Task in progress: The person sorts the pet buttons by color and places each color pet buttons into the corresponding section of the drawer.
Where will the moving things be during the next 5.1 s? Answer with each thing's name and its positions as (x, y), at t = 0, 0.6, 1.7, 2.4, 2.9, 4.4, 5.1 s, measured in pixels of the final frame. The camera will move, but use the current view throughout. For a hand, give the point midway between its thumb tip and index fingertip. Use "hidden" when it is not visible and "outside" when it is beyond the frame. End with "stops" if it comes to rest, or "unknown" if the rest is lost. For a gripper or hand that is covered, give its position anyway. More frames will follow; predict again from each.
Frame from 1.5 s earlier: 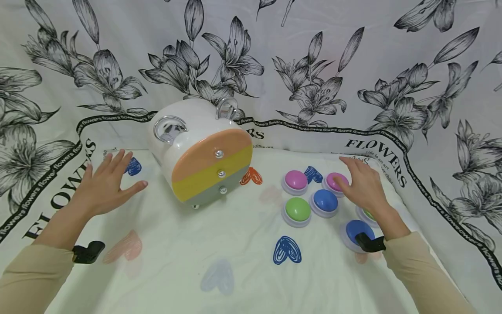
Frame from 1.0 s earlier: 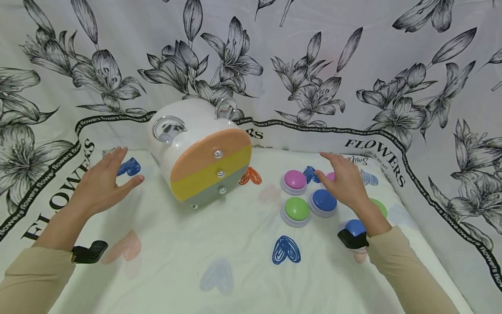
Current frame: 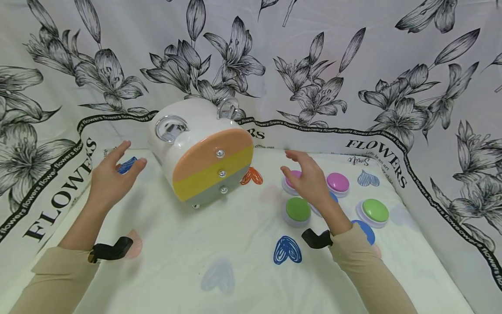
orange drawer with silver knob: (213, 152) (213, 152) (213, 152) (210, 151) (211, 154) (223, 167) (226, 174)
left hand: (127, 149) (139, 139) (155, 133) stops
right hand: (279, 160) (252, 161) (214, 157) (212, 153) (216, 155) (234, 176) (240, 186)

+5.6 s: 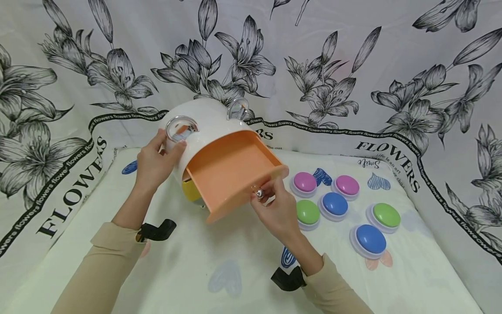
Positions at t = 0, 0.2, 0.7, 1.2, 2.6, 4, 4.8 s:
green pet button: (307, 213) (307, 213) (307, 213) (307, 213) (306, 213) (306, 211) (309, 193)
right hand: (252, 193) (254, 195) (255, 195) (264, 195) (304, 208) (302, 210) (305, 191)

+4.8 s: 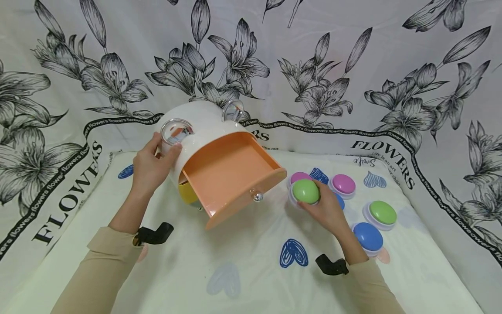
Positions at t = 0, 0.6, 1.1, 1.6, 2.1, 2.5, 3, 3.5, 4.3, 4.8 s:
green pet button: (305, 193) (309, 173) (304, 158) (294, 145) (264, 145) (240, 156) (218, 169) (210, 177) (212, 177) (215, 177)
right hand: (301, 191) (306, 172) (302, 156) (289, 144) (259, 144) (235, 156) (214, 169) (206, 178) (208, 176) (216, 155)

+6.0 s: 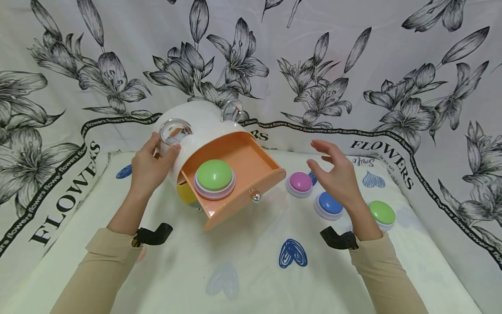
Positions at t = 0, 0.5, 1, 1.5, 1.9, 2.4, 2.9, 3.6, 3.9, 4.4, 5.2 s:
green pet button: (382, 214) (382, 214) (382, 214) (382, 214) (379, 213) (379, 214) (379, 214) (376, 201) (366, 193) (345, 179) (323, 156)
right hand: (306, 151) (352, 164) (375, 179) (380, 199) (381, 209) (381, 213) (381, 214) (376, 198) (366, 190) (342, 173) (317, 150)

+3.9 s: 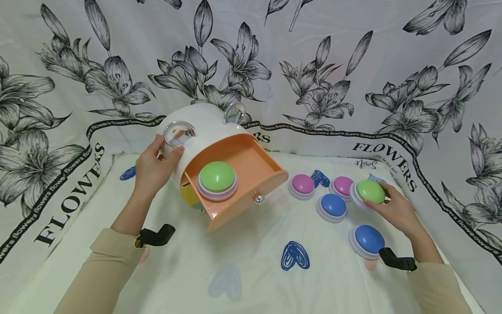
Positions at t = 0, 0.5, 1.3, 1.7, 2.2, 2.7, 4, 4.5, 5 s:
green pet button: (369, 193) (346, 178) (324, 154) (310, 147) (289, 144) (269, 148) (245, 157) stops
right hand: (369, 192) (344, 175) (320, 152) (306, 145) (284, 143) (263, 146) (239, 156) stops

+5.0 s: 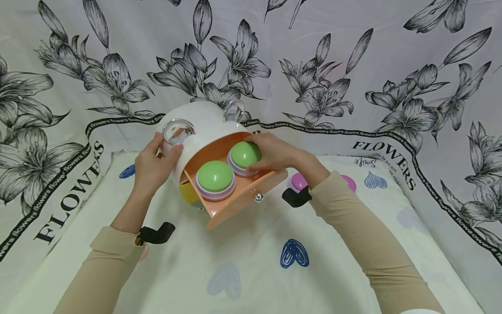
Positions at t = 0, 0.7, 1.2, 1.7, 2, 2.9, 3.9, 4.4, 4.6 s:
orange drawer with silver knob: (242, 185) (242, 185) (242, 185) (242, 185) (242, 185) (241, 185) (233, 177) (226, 170) (224, 167)
right hand: (239, 156) (245, 147) (265, 150) (272, 179) (262, 194) (250, 198) (242, 180) (234, 171) (231, 168)

